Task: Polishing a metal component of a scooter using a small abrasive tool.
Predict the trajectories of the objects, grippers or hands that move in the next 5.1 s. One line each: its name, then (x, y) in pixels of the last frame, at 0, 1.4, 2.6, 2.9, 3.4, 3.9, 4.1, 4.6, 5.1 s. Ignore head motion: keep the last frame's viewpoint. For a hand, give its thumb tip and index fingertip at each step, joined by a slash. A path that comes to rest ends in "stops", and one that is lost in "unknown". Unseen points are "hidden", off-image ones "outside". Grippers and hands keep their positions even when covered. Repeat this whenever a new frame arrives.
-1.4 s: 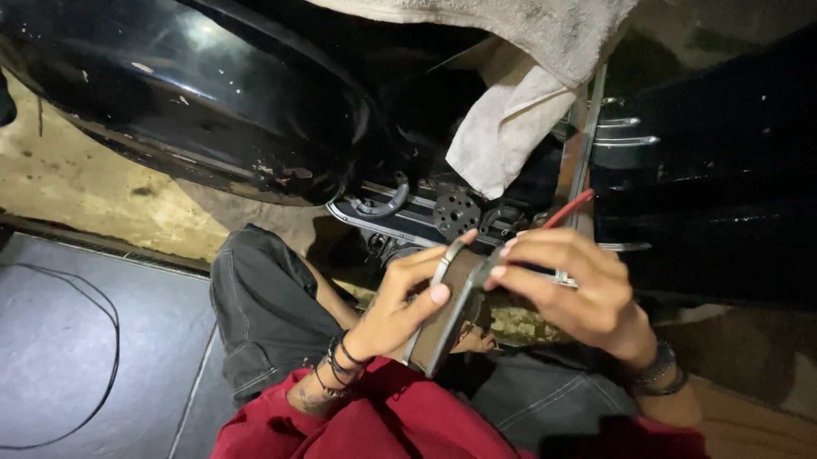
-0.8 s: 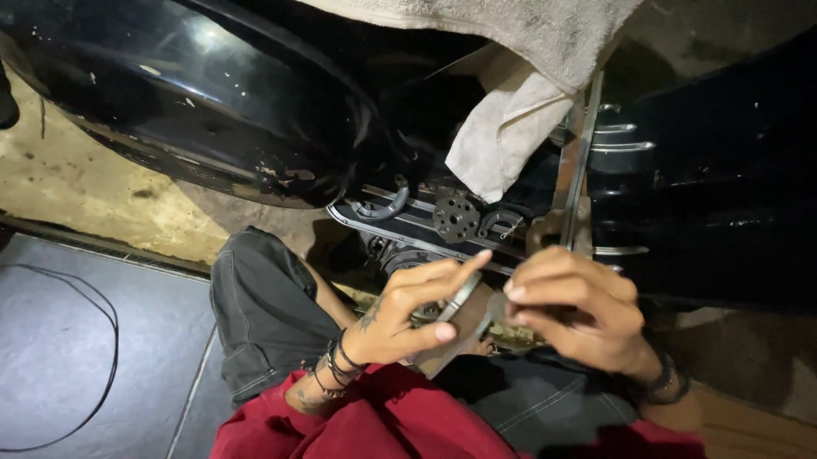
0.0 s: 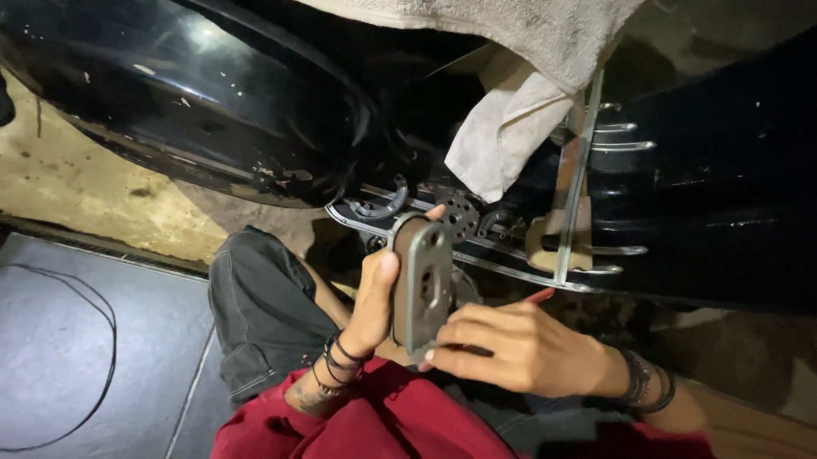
oval grey metal air filter: (423, 287) (436, 309) (438, 314) (433, 308) (441, 317) (438, 311) (441, 316) (440, 326) (439, 329)
red toothbrush: (504, 314) (516, 317) (518, 323) (524, 297) (519, 324) (523, 321) (513, 307) (512, 318) (520, 315)
left hand: (389, 256)/(419, 270) (424, 277)/(470, 243) (423, 279)/(470, 250) (415, 269)/(459, 244) (428, 282)/(472, 260) (426, 277)/(470, 241) (428, 289)/(472, 264) (428, 299)/(475, 300) (433, 310)/(475, 308)
right hand: (448, 363)/(433, 355) (464, 352)/(448, 330) (469, 352)/(448, 339) (482, 315)/(470, 301) (469, 350)/(458, 338) (473, 357)/(458, 347) (494, 326)/(485, 308) (495, 331)/(500, 318) (477, 337)/(485, 323)

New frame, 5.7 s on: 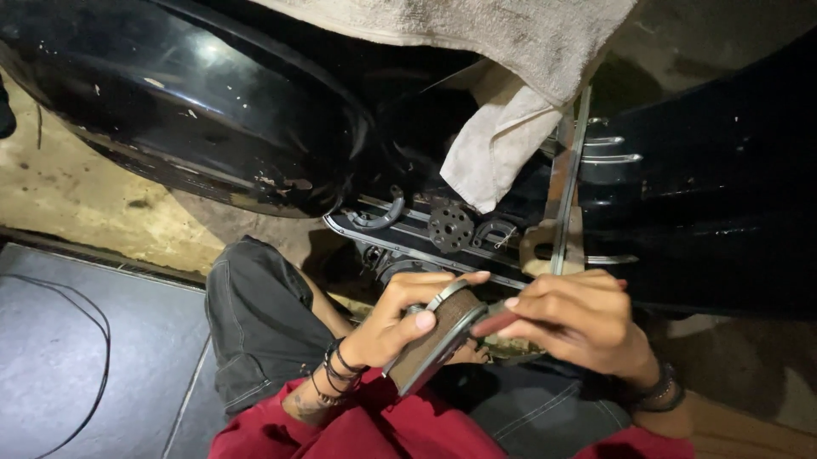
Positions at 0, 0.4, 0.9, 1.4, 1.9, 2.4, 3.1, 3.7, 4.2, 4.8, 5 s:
oval grey metal air filter: (437, 337) (434, 336) (434, 339) (435, 335) (434, 328) (434, 324) (436, 267) (451, 311) (453, 315) (454, 311) (433, 289)
red toothbrush: (530, 310) (534, 305) (522, 326) (524, 320) (518, 304) (506, 321) (511, 315) (519, 303) (498, 308) (496, 309) (511, 294)
left hand: (429, 317)/(467, 324) (428, 315)/(471, 309) (429, 317)/(468, 307) (430, 318)/(475, 287) (422, 297)/(466, 291) (418, 289)/(467, 281) (396, 249)/(402, 231) (457, 353)/(464, 271) (470, 347)/(470, 279) (466, 352)/(456, 281) (448, 334)/(422, 261)
right hand: (503, 328)/(509, 313) (504, 328)/(513, 309) (486, 351)/(492, 334) (485, 343)/(484, 329) (491, 321)/(495, 306) (475, 338)/(477, 335) (486, 321)/(497, 318) (499, 324)/(493, 297) (500, 323)/(489, 309) (485, 317)/(481, 309) (507, 302)/(502, 293)

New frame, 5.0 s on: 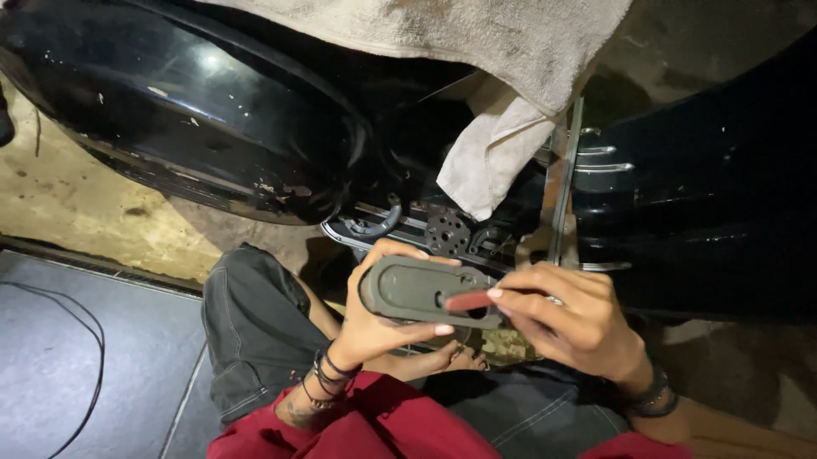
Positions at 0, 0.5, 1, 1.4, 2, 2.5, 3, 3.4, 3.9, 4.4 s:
oval grey metal air filter: (431, 292) (455, 320) (436, 303) (456, 326) (447, 315) (449, 313) (443, 309) (443, 309) (438, 315) (420, 304)
red toothbrush: (508, 297) (499, 316) (525, 307) (509, 319) (510, 327) (504, 316) (521, 300) (517, 316) (524, 297) (523, 310)
left hand: (446, 337)/(421, 264) (462, 357)/(462, 287) (445, 346)/(426, 270) (472, 361)/(465, 296) (467, 349)/(453, 282) (465, 349)/(454, 280) (453, 347)/(438, 276) (454, 346)/(439, 277) (453, 350)/(435, 285) (432, 347)/(408, 270)
right hand: (504, 305)/(499, 295) (484, 331)/(481, 317) (510, 321)/(506, 300) (497, 337)/(487, 317) (485, 342)/(478, 322) (490, 331)/(476, 312) (503, 308)/(493, 284) (497, 323)/(485, 305) (513, 303)/(504, 281) (534, 332)/(498, 307)

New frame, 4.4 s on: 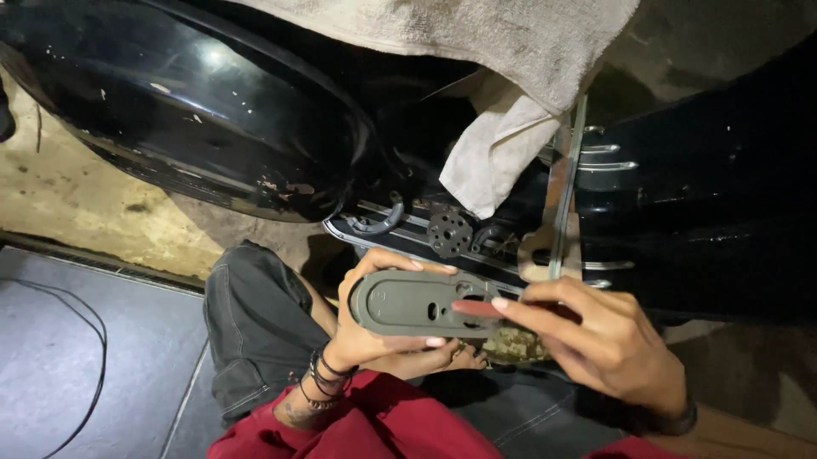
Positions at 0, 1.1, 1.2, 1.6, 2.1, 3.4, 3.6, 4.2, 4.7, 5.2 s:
oval grey metal air filter: (428, 303) (414, 346) (408, 346) (400, 343) (374, 331) (402, 293) (396, 273) (404, 264) (432, 271) (419, 259)
red toothbrush: (530, 310) (450, 342) (445, 341) (436, 341) (411, 322) (431, 277) (449, 256) (486, 283) (506, 212) (518, 256)
left hand: (439, 347)/(416, 269) (411, 384)/(416, 302) (411, 380)/(409, 309) (406, 372)/(397, 311) (375, 356)/(366, 298) (413, 317)/(395, 266) (401, 293)/(379, 249) (381, 275)/(387, 240) (414, 303)/(417, 244) (385, 300)/(396, 239)
right hand: (540, 332)/(505, 306) (465, 364)/(450, 344) (459, 360)/(445, 343) (542, 353)/(537, 307) (463, 415)/(480, 391) (456, 281)/(441, 272) (477, 256)/(459, 249) (481, 295)/(468, 237) (491, 256)/(500, 193) (520, 255)/(502, 249)

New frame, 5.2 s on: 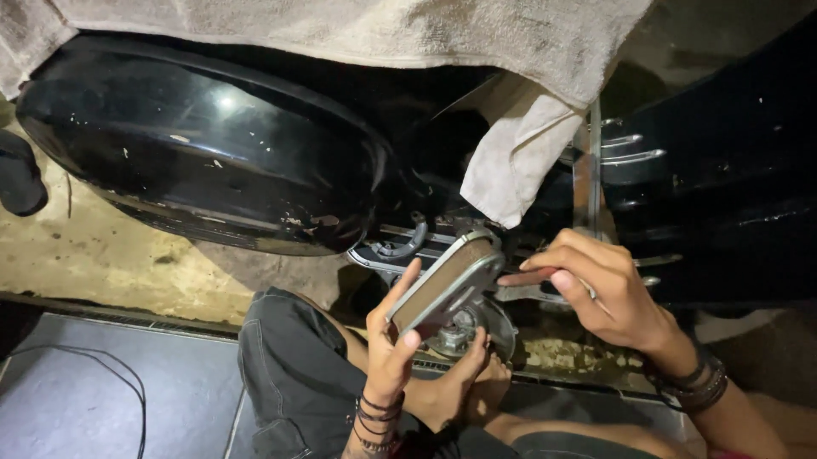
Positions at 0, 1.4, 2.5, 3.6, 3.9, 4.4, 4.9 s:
oval grey metal air filter: (446, 287) (459, 289) (453, 311) (423, 302) stops
red toothbrush: (551, 273) (539, 280) (491, 341) (473, 350) (476, 343) (469, 353) (473, 354)
left hand: (416, 336)/(418, 268) (458, 346)/(438, 282) (428, 333)/(436, 291) (406, 327)/(417, 265) (411, 330)/(413, 264) (413, 332)/(403, 278) (408, 333)/(399, 279)
right hand: (554, 271)/(533, 266) (529, 284)/(539, 269) (490, 343)/(491, 338) (472, 349)/(473, 382) (475, 347)/(476, 376) (464, 360)/(467, 392) (469, 353)/(473, 380)

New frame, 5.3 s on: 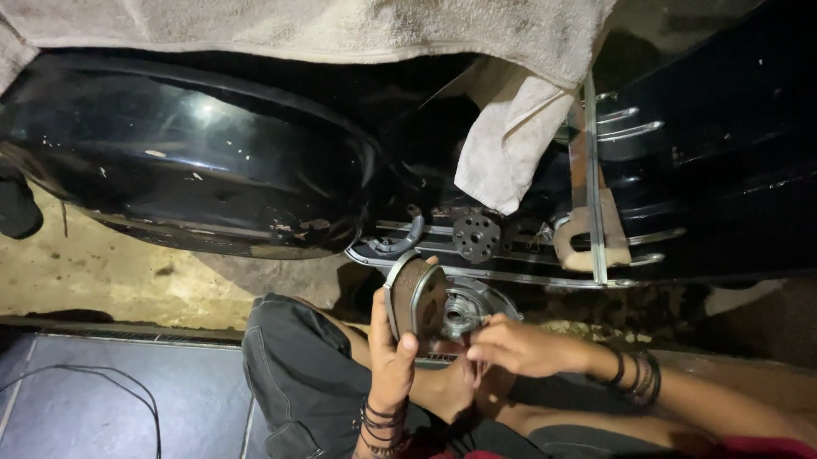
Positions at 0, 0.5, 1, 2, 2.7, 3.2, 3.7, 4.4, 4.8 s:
oval grey metal air filter: (416, 302) (458, 325) (453, 318) (451, 319) (457, 314) (452, 312) (455, 311) (450, 316) (439, 343)
red toothbrush: (470, 352) (508, 301) (527, 271) (557, 263) (564, 258) (514, 301) (551, 271) (532, 277) (570, 274)
left hand: (413, 337)/(389, 289) (462, 366)/(441, 289) (448, 360)/(448, 295) (450, 347)/(449, 295) (446, 333)/(462, 292) (441, 323)/(455, 290) (443, 324)/(458, 290) (454, 335)/(466, 300) (441, 376)/(438, 287)
right hand: (469, 353)/(475, 375) (492, 332)/(505, 312) (499, 301)/(516, 285) (509, 295)/(526, 271) (514, 288)/(531, 268) (474, 326)/(495, 311) (491, 306)/(517, 288) (485, 312)/(504, 292) (563, 280)/(556, 243)

